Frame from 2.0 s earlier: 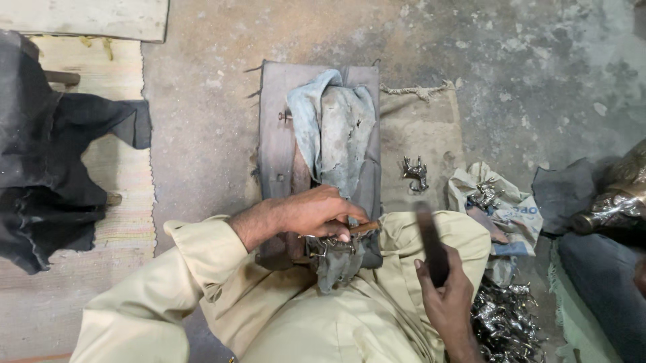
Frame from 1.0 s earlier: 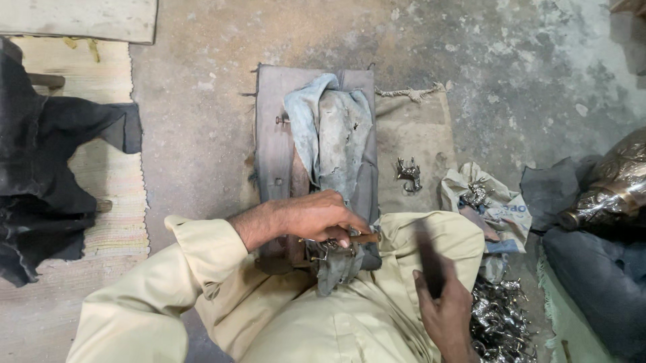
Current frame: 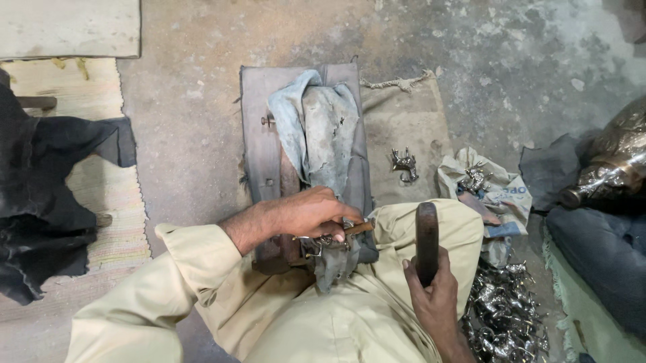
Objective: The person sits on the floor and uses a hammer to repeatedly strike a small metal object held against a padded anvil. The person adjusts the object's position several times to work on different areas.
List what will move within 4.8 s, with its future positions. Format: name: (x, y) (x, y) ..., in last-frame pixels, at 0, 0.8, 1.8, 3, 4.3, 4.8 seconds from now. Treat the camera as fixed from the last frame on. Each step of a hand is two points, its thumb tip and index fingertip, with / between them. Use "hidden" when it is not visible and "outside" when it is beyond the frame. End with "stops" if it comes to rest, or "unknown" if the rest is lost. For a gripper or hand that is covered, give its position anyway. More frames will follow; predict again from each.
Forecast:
dark wooden mallet stick: (427, 242) (406, 251) (391, 245) (374, 215) (398, 206) (375, 209)
small orange-brown chisel: (357, 229) (358, 232) (342, 205) (320, 220) (323, 220) (318, 219)
left hand: (344, 240)/(362, 223) (345, 242)/(365, 227) (338, 223)/(344, 197) (320, 233)/(317, 211) (309, 234)/(322, 215) (317, 228)/(314, 208)
right hand: (405, 264)/(420, 242) (411, 274)/(424, 252) (383, 273)/(389, 257) (374, 235)/(380, 215) (404, 218)/(413, 200) (379, 231)/(390, 216)

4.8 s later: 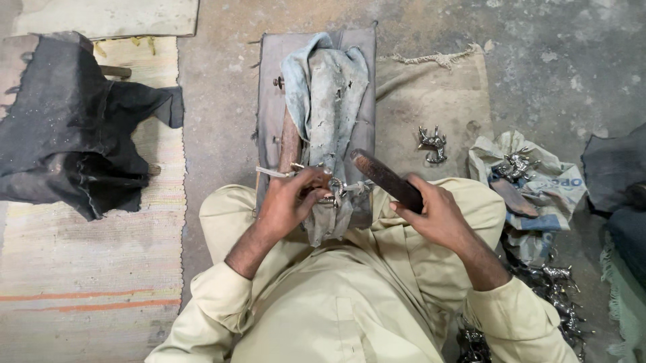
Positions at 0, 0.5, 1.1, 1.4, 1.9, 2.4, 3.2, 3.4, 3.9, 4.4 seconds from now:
dark wooden mallet stick: (390, 183) (407, 180) (416, 172) (419, 191) (420, 197) (402, 185) (416, 171) (417, 174) (429, 147) (391, 156)
small orange-brown chisel: (327, 184) (335, 187) (339, 185) (342, 188) (346, 190) (331, 173) (337, 181) (336, 182) (341, 180) (311, 178)
left hand: (325, 193)/(324, 172) (321, 200)/(333, 180) (318, 198)/(337, 178) (320, 198)/(342, 178) (322, 200)/(346, 181) (329, 188)/(330, 164) (335, 194)/(336, 173) (335, 195)/(336, 174) (338, 196)/(341, 173) (329, 192)/(317, 180)
right hand: (391, 206)/(406, 192) (416, 192)/(414, 167) (416, 189)/(423, 165) (418, 195)/(422, 172) (421, 204)/(428, 182) (395, 208)/(403, 195) (414, 179)/(413, 158) (414, 182)/(414, 160) (418, 174)/(426, 157) (393, 184)/(402, 167)

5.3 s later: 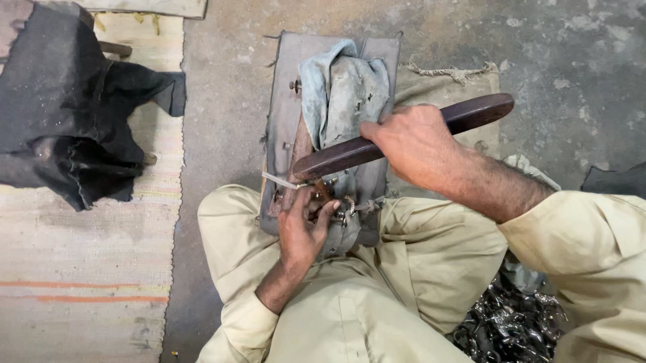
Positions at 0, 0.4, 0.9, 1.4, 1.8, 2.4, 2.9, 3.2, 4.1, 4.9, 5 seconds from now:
dark wooden mallet stick: (404, 136) (404, 137) (409, 136) (375, 141) (375, 136) (372, 128) (388, 140) (405, 144) (376, 142) (383, 134) (402, 133)
small orange-brown chisel: (322, 191) (324, 190) (325, 193) (308, 191) (317, 193) (318, 190) (318, 191) (319, 195) (314, 188) (322, 190) (323, 192)
left hand: (335, 202)/(320, 190) (335, 203)/(321, 194) (336, 205)/(324, 191) (320, 202)/(310, 185) (327, 204)/(317, 185) (328, 202)/(315, 186) (327, 204)/(318, 187) (328, 204)/(320, 190) (330, 202)/(316, 189) stops
right hand: (394, 147)/(373, 131) (402, 150)/(379, 133) (409, 144)/(389, 127) (386, 177)/(390, 151) (381, 160)/(389, 144) (393, 151)/(384, 128) (395, 157)/(387, 134) (406, 154)/(392, 135) (384, 153)/(372, 138) (399, 148)/(379, 127) (401, 148)/(382, 130)

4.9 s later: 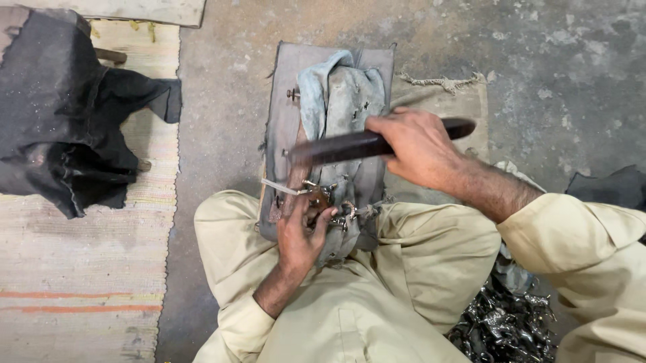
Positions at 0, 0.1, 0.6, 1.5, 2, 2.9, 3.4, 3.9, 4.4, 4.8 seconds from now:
dark wooden mallet stick: (378, 142) (397, 142) (408, 142) (387, 132) (395, 133) (393, 140) (375, 133) (389, 138) (382, 134) (395, 170)
small orange-brown chisel: (319, 197) (320, 198) (319, 196) (316, 196) (319, 195) (327, 205) (323, 201) (326, 199) (328, 202) (286, 191)
left hand: (333, 209)/(318, 197) (331, 210)/(316, 196) (330, 208)/(316, 196) (336, 206)/(316, 195) (336, 206)/(318, 201) (337, 215)/(328, 201) (336, 205)/(321, 196) (337, 208)/(324, 193) (335, 209)/(328, 195) (303, 202)/(293, 187)
right hand: (394, 156)/(375, 136) (396, 155)/(377, 138) (397, 149)/(383, 136) (383, 146)/(363, 130) (390, 144)/(369, 128) (405, 153)/(390, 135) (394, 142)/(386, 120) (402, 152)/(385, 129) (409, 157)/(395, 136) (415, 192)/(419, 178)

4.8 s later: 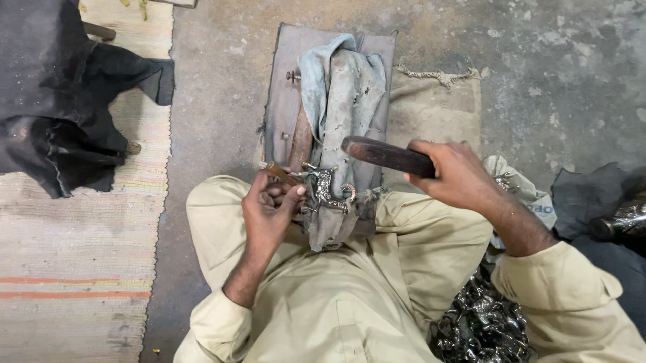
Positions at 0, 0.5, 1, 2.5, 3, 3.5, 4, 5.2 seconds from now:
dark wooden mallet stick: (394, 158) (409, 183) (434, 186) (438, 195) (443, 211) (440, 210) (436, 209) (434, 211)
small orange-brown chisel: (284, 176) (355, 186) (357, 191) (357, 191) (350, 192) (350, 194) (350, 195) (345, 192)
left hand: (301, 188)/(291, 172) (348, 203)/(352, 179) (351, 204)/(354, 185) (347, 202)/(355, 186) (335, 198)/(354, 184) (330, 199)/(350, 188) (330, 202)/(347, 192) (330, 201)/(342, 189)
right hand: (413, 181)/(417, 167) (408, 206)/(422, 180) (444, 210)/(445, 182) (443, 217)/(446, 193) (440, 217)/(444, 192) (439, 218)/(440, 194) (436, 216)/(443, 197) (440, 219)/(448, 203)

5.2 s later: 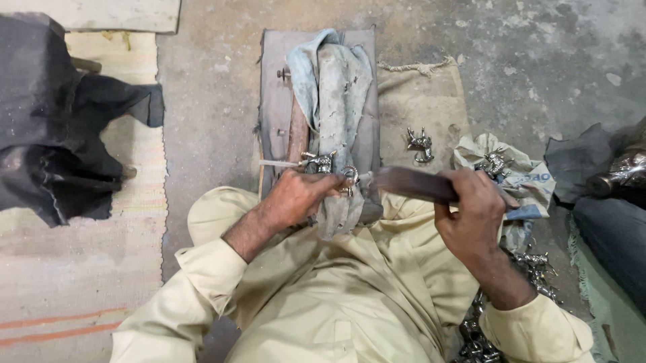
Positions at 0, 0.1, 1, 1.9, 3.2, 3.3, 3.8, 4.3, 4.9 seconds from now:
dark wooden mallet stick: (434, 188) (480, 179) (436, 201) (425, 197) (422, 177) (415, 164) (404, 162) (415, 146) (406, 152)
small orange-brown chisel: (343, 185) (339, 183) (338, 191) (347, 191) (332, 164) (314, 142) (337, 157) (337, 160) (330, 175)
left hand: (330, 195)/(340, 182) (326, 190)/(338, 175) (322, 195)/(341, 184) (319, 197)/(342, 184) (331, 180)/(334, 154) (323, 165)/(318, 137) (331, 174)/(339, 150) (332, 180)/(336, 155) (319, 185)/(326, 170)
right hand: (441, 195)/(446, 176) (439, 186)/(456, 173) (433, 206)/(428, 185) (433, 209)/(427, 184) (425, 188)/(427, 163) (414, 190)/(422, 168) (400, 180)/(413, 165) (420, 167)/(427, 144) (424, 163)/(419, 139)

